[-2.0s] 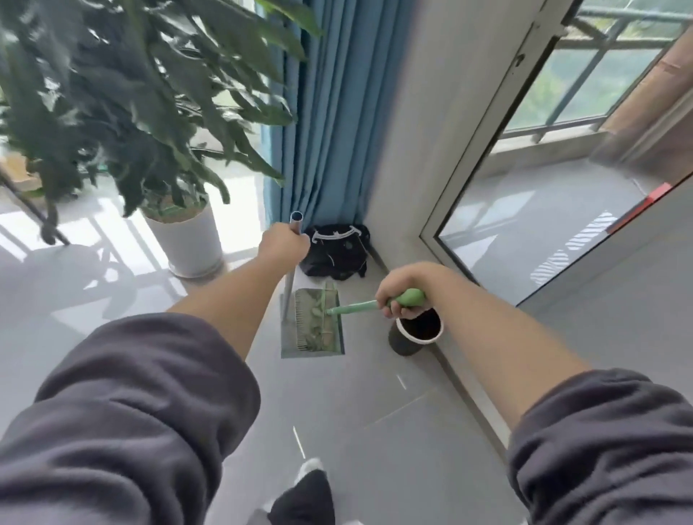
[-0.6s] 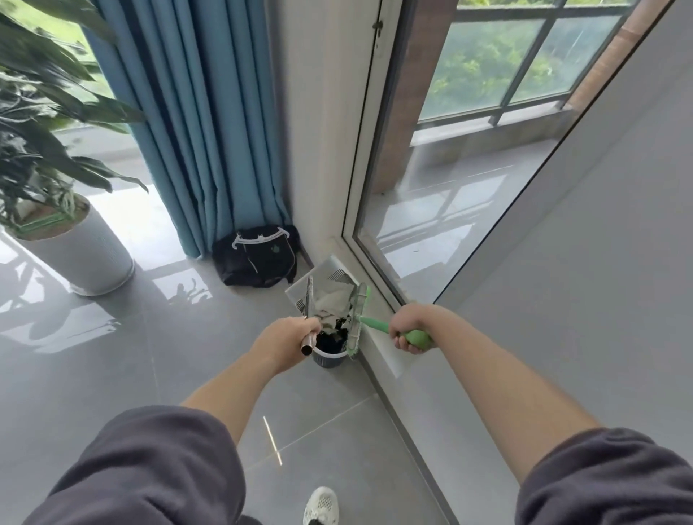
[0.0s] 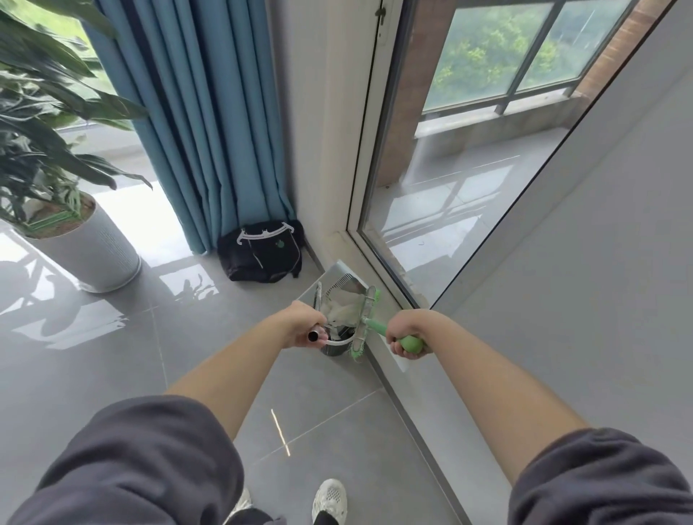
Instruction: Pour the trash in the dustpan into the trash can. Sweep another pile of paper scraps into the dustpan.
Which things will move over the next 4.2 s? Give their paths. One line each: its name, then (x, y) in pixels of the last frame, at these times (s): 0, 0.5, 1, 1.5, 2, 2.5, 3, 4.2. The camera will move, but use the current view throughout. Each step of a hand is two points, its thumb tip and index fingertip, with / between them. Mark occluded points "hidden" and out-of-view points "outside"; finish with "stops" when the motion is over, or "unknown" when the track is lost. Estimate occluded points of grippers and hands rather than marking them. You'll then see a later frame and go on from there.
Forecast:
grey long-handled dustpan: (336, 292) (316, 288) (293, 281) (287, 275) (283, 281) (289, 275) (301, 266) (204, 268)
green broom: (378, 327) (355, 324) (337, 319) (338, 330) (326, 334) (319, 313) (313, 318) (316, 291)
clump of crumpled paper trash: (343, 311) (327, 304) (305, 300) (301, 299) (297, 324) stops
left hand: (315, 325)/(318, 322) (300, 324)/(307, 330) (269, 316)/(275, 322) (253, 325)/(260, 329) (245, 331)/(244, 333) (236, 325)/(246, 328) (238, 318)/(247, 320) (160, 305)/(169, 300)
right hand: (396, 339)/(391, 341) (373, 335)/(369, 337) (356, 330)/(352, 332) (360, 336)/(356, 341) (350, 340)/(349, 343) (347, 324)/(345, 327) (344, 331)/(342, 334) (348, 286)/(349, 290)

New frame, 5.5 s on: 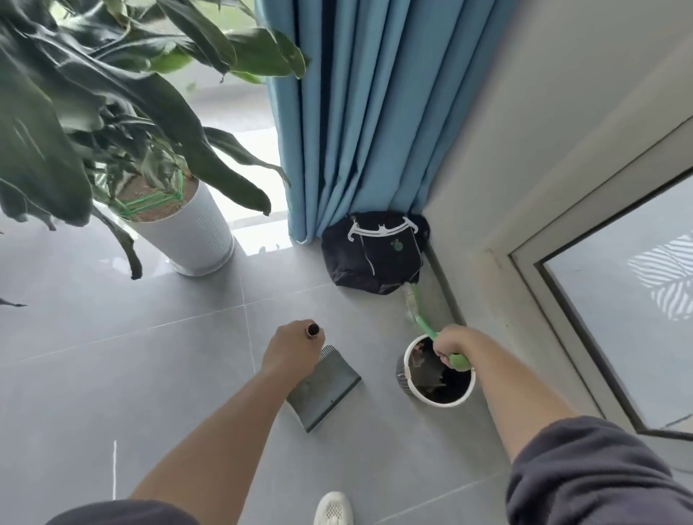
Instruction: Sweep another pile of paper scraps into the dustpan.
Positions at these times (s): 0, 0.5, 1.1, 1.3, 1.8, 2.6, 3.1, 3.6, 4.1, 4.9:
grey long-handled dustpan: (321, 385) (316, 422) (337, 524) outside outside outside outside outside outside (252, 521)
green broom: (427, 328) (381, 368) (465, 516) outside outside (555, 488) outside outside outside (363, 451)
left hand: (315, 330)/(313, 348) (277, 363)/(283, 370) (295, 453)/(302, 481) (314, 503)/outside (378, 511)/outside (386, 483)/(389, 506) (356, 503)/outside outside outside (189, 502)/(203, 505)
right hand: (444, 355)/(442, 359) (404, 390)/(401, 396) outside outside outside outside/(586, 513) outside outside outside (400, 506)/(393, 516)

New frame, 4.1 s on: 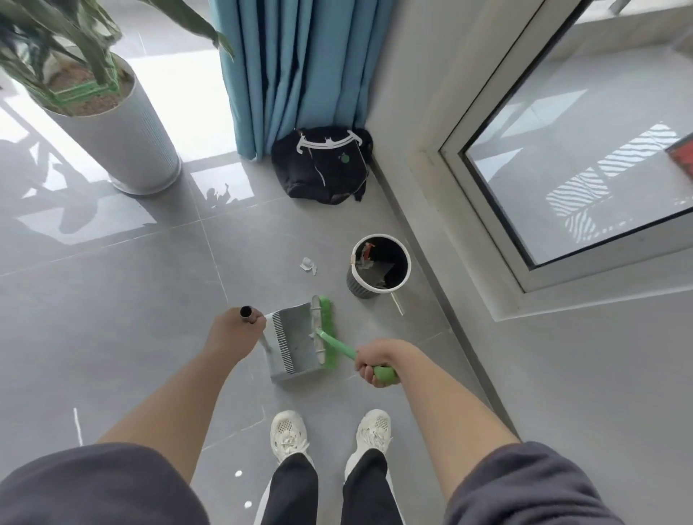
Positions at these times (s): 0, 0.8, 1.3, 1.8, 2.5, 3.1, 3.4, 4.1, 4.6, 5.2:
grey long-handled dustpan: (292, 342) (236, 309) (226, 308) (206, 319) outside outside outside outside outside outside
green broom: (339, 345) (320, 256) (291, 286) (289, 247) (33, 267) outside outside outside outside outside
small white paper scrap: (309, 265) (309, 265) (260, 312) (233, 328) (107, 345) (17, 304) (12, 301) (2, 295) outside outside
left hand: (256, 320)/(262, 327) (182, 296)/(194, 300) (179, 300)/(189, 306) (135, 302)/(146, 315) outside outside outside outside outside outside
right hand: (366, 370)/(350, 367) (351, 287)/(347, 294) (342, 285)/(324, 280) (335, 256)/(326, 262) (86, 258)/(90, 271) outside outside outside outside outside

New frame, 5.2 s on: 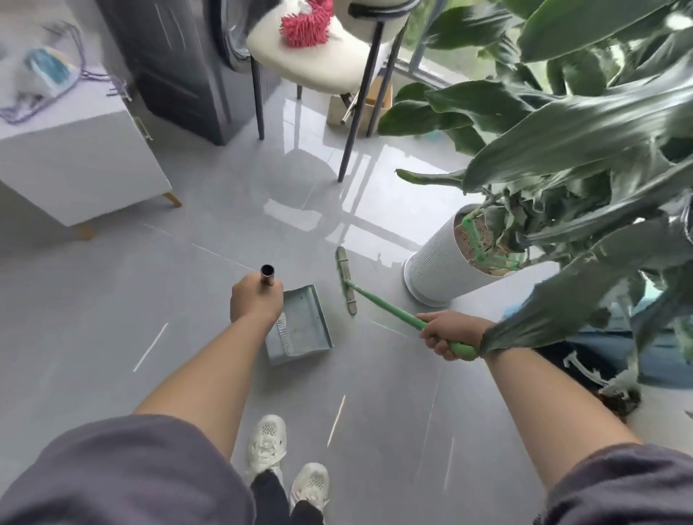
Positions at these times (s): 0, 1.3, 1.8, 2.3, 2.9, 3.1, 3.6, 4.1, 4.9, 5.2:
grey long-handled dustpan: (296, 324) outside outside outside outside outside outside outside outside outside
green broom: (388, 307) outside outside outside outside outside outside outside outside outside
small white paper scrap: (281, 323) outside outside outside outside outside hidden hidden hidden hidden
left hand: (264, 289)/(267, 299) outside outside outside outside outside outside outside outside outside
right hand: (425, 337)/(409, 320) outside outside outside outside outside outside outside outside outside

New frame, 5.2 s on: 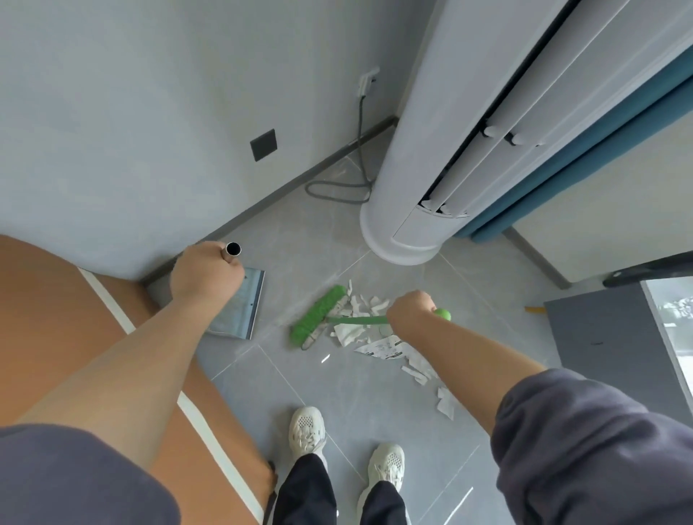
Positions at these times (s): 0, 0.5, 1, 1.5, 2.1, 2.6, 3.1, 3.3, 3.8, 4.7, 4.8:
grey long-handled dustpan: (238, 305) (336, 328) (339, 289) (363, 306) (411, 344) (432, 337) (435, 340) (434, 337) (425, 336) (409, 335) (409, 335)
green broom: (352, 320) (447, 334) (364, 359) (458, 346) (530, 332) (511, 333) (558, 365) (572, 391) (491, 381) (481, 372) (484, 368)
pile of white paper scraps: (374, 333) (424, 350) (433, 371) (451, 361) (472, 362) (489, 362) (506, 378) (501, 376) (470, 371) (416, 352) (417, 349)
small white paper scrap: hidden (333, 321) (335, 282) (365, 303) (415, 340) (435, 334) (436, 335) (437, 333) (427, 331) hidden hidden
left hand: (221, 259)/(222, 275) (325, 258)/(325, 279) (319, 238)/(323, 258) (339, 254)/(341, 272) (387, 289)/(389, 307) (400, 282)/(407, 303) (426, 295)/(418, 310) (424, 296)/(417, 312) (419, 295)/(412, 311) (389, 278)/(391, 297) (388, 281)/(391, 299)
right hand: (413, 323)/(408, 321) (519, 331)/(509, 331) (441, 353)/(422, 350) (527, 342)/(520, 338) (586, 374)/(564, 364) (551, 374)/(538, 367) (599, 422)/(579, 411) (591, 447)/(582, 445) (497, 429)/(493, 433) (527, 422)/(504, 403) (529, 421)/(508, 400)

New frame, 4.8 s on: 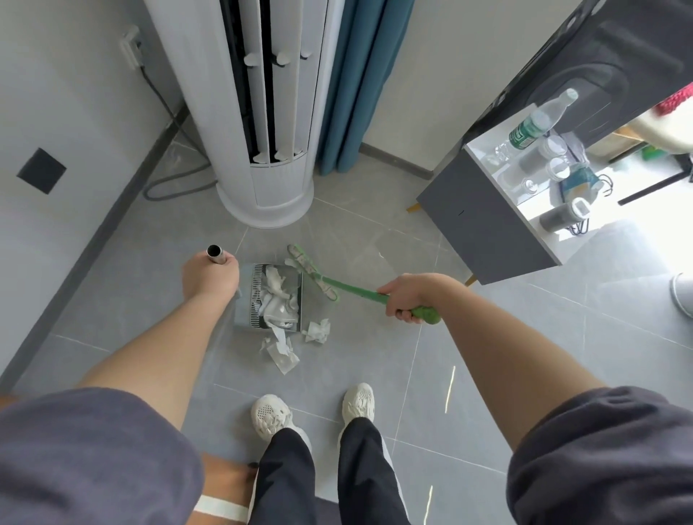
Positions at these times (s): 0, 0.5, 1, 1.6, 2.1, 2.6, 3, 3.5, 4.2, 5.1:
grey long-handled dustpan: (266, 298) (268, 308) (230, 332) (188, 371) (200, 394) (215, 357) (214, 325) (209, 328) (250, 341) outside
green broom: (350, 289) (344, 289) (338, 315) (348, 352) (263, 382) (282, 353) (315, 283) (283, 324) (270, 358) outside
pile of white paper scraps: (279, 306) (281, 313) (241, 337) (200, 374) (213, 394) (226, 360) (236, 322) (225, 323) (239, 335) outside
left hand: (220, 259)/(227, 275) (211, 285)/(219, 290) (165, 322)/(179, 321) (118, 351)/(134, 359) (138, 363)/(140, 386) (158, 333)/(163, 357) (141, 308)/(148, 330) (144, 309)/(149, 322) (188, 308)/(193, 314) outside
right hand: (395, 312)/(381, 304) (385, 320)/(373, 313) (374, 345)/(363, 338) (360, 393)/(357, 402) (272, 401)/(267, 398) (326, 364)/(319, 359) (348, 308)/(346, 306) (305, 356)/(305, 372) (308, 390)/(301, 394) outside

